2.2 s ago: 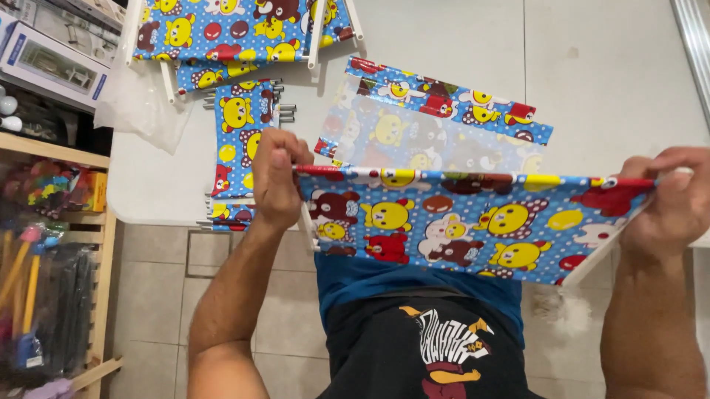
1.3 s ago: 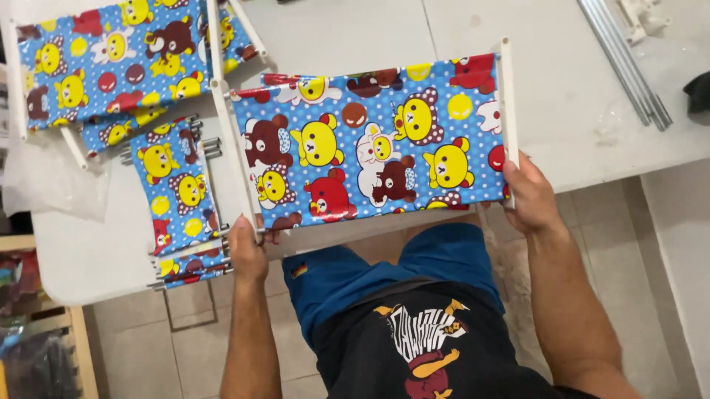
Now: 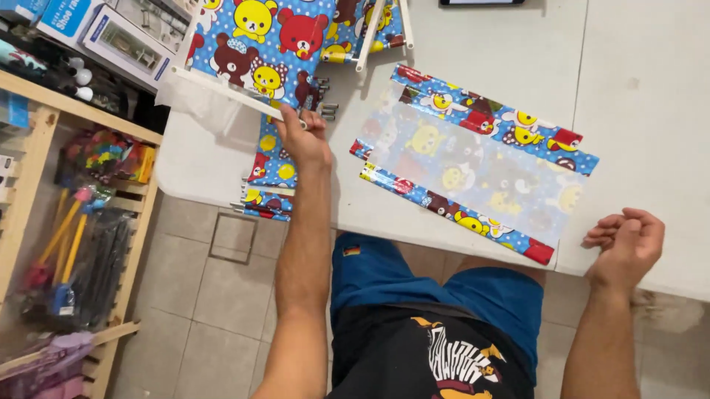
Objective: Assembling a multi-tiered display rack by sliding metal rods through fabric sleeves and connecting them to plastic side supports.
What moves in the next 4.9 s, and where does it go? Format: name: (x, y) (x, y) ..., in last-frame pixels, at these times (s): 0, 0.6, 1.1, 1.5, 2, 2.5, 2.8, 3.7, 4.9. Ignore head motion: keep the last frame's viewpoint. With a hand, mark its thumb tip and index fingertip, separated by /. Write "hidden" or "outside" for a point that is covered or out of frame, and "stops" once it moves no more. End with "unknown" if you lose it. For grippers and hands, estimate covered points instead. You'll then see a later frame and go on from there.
assembled bear-print fabric shelf: (261, 39) (306, 58) stops
metal rod: hidden hidden hidden hidden outside outside (677, 247) (654, 296) (571, 246)
metal rod: hidden hidden hidden hidden outside outside (697, 228) (676, 277) (629, 219)
left hand: (284, 107)/(288, 103) (321, 169)/(291, 162) (404, 208)/(404, 195) (484, 258)/(492, 245) (472, 218)/(484, 214) (527, 238)/(558, 219) (522, 271)/(525, 258) (556, 211)/(555, 201) (546, 233)/(544, 227)
right hand: (633, 221)/(626, 215) (650, 218)/(668, 210) outside outside outside outside outside outside (694, 311)/(688, 311)

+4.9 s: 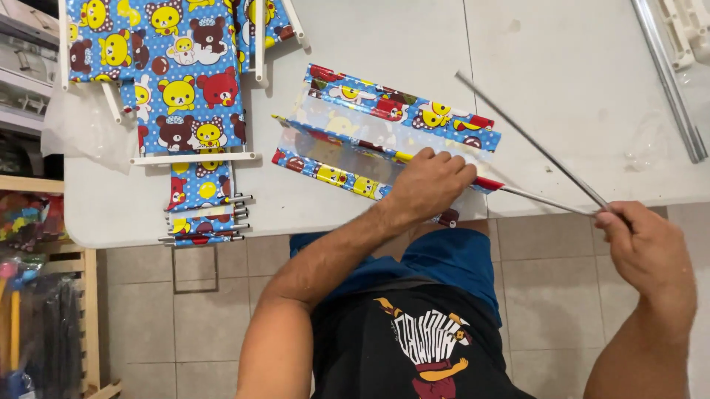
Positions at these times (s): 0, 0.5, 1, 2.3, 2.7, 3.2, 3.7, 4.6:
bear-print fabric sheet: (388, 135) (412, 133) (373, 132) (382, 118) (381, 118) (379, 121) (419, 131) (422, 125)
metal rod: (494, 185) (440, 131) (403, 82) (403, 72) (403, 72) (405, 77) (442, 92) (440, 88)
metal rod: (538, 146) (625, 78) (638, 92) (551, 237) (552, 238) (568, 237) (427, 177) (413, 168)
left hand: (466, 180)/(464, 175) (548, 179)/(541, 183) (481, 109)/(475, 111) (437, 182)/(436, 180) (437, 180)/(435, 178) (438, 197)/(443, 190) (481, 206)/(491, 194) (474, 189)/(482, 183)
right hand: (605, 214)/(602, 216) (586, 182)/(578, 188) (587, 184)/(579, 184) (586, 270)/(589, 265) (584, 271)/(586, 265) (589, 253)/(590, 249) (529, 221)/(527, 198) (524, 184)/(530, 163)

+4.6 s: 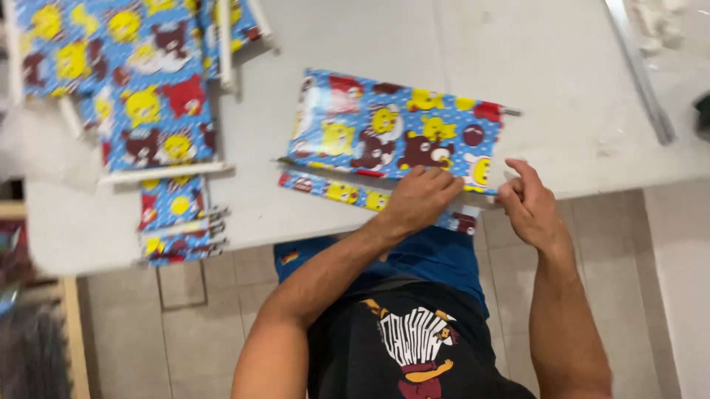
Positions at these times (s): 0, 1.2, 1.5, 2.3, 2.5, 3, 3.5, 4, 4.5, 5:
bear-print fabric sheet: (397, 131) (378, 140) (377, 141) (379, 140) (376, 140) (371, 144) (370, 137) (376, 132) stops
metal rod: (413, 92) (394, 88) (394, 88) (391, 84) (390, 84) (380, 92) (379, 86) (380, 81) stops
white plastic side support: hidden (669, 30) (535, 67) (517, 134) (517, 137) (514, 140) (504, 131) (496, 121) stops
left hand: (453, 192)/(461, 185) (440, 204)/(438, 186) (459, 149)/(454, 142) (480, 80)/(467, 83) (475, 79)/(466, 84) (476, 85)/(464, 89) (475, 77)/(469, 78) (491, 175)/(490, 171) (493, 170)/(496, 163) (491, 171)/(493, 165)
right hand: (501, 185)/(507, 162) (663, 58)/(662, 39) (532, 119)/(516, 113) (528, 88)/(524, 61) (519, 89)/(517, 60) (516, 95)/(517, 61) (489, 100)/(515, 55) (497, 158)/(508, 137) (505, 144)/(507, 121) (503, 145)/(507, 122)

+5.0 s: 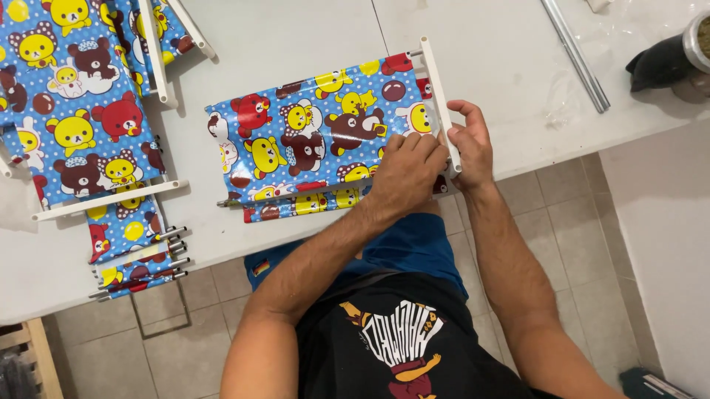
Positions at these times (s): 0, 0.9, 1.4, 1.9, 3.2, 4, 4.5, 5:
bear-print fabric sheet: (319, 131) (311, 132) (321, 98) (488, 69) (346, 165) (353, 143) (343, 155) (343, 155)
metal rod: (314, 80) (303, 82) (343, 13) hidden (336, 101) (341, 105) stops
metal rod: (333, 183) (325, 183) (291, 175) (412, 60) (349, 220) (353, 211) stops
white plastic side support: (440, 105) (426, 95) (473, 115) (415, 145) hidden (228, 175) stops
white plastic side support: hidden hidden hidden hidden hidden outside (475, 64) (439, 151)
left hand: (441, 157)/(443, 151) (435, 165)/(431, 169) (370, 184)/(370, 189) (381, 146)/(381, 120) (276, 116)/(281, 104) (337, 167)/(332, 147) (408, 158)/(410, 139) (446, 206)/(446, 201)
right hand: (452, 130)/(452, 106) (429, 136)/(437, 99) (451, 164)/(463, 122) (522, 78)/(524, 84) (582, 64)/(583, 57) (591, 5)/(589, 3) (473, 146)/(479, 142) (468, 166)/(456, 139)

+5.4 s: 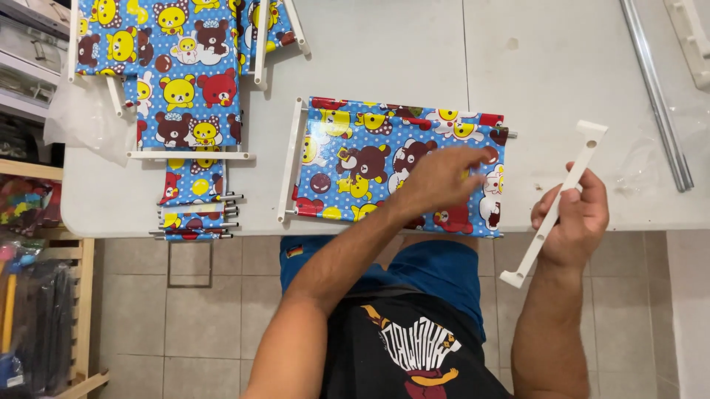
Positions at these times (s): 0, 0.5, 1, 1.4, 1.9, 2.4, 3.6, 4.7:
bear-print fabric sheet: (397, 168) (398, 171) (396, 170) (395, 170) (390, 164) (390, 146) (395, 149) (394, 143)
metal rod: (408, 122) (410, 123) (406, 114) (404, 112) (397, 109) (395, 94) (403, 95) (407, 90)
metal rod: (394, 224) (394, 224) (394, 224) (394, 224) (394, 224) (395, 200) (391, 206) (387, 194)
white plastic side support: (290, 161) (290, 161) (290, 161) (290, 161) (278, 162) (284, 152) (281, 145) (283, 128)
white plastic side support: (555, 205) (547, 202) (528, 175) (527, 179) (519, 173) (510, 145) stops
left hand: (486, 177)/(491, 158) (468, 128)/(469, 129) (478, 118)/(471, 120) (477, 115)/(468, 120) (475, 109)/(467, 114) (495, 198)/(495, 189) (499, 202)/(496, 206) (493, 210)/(485, 215)
right hand: (572, 187)/(569, 168) (562, 175)/(555, 158) (528, 140)/(532, 109) (525, 149)/(532, 114) (515, 143)/(526, 106) (513, 165)/(539, 137) (515, 169)/(532, 167) (489, 180)/(518, 157)

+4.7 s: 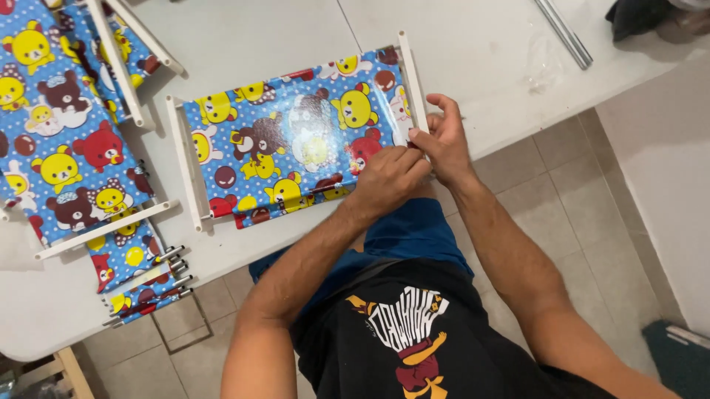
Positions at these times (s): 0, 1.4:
bear-print fabric sheet: (300, 135) (323, 139)
metal rod: (316, 188) (338, 212)
white plastic side support: (184, 164) (187, 200)
white plastic side support: (415, 94) (426, 79)
left hand: (422, 161)/(417, 169) (188, 206)/(167, 179)
right hand: (410, 132)/(427, 99) (436, 91)/(436, 57)

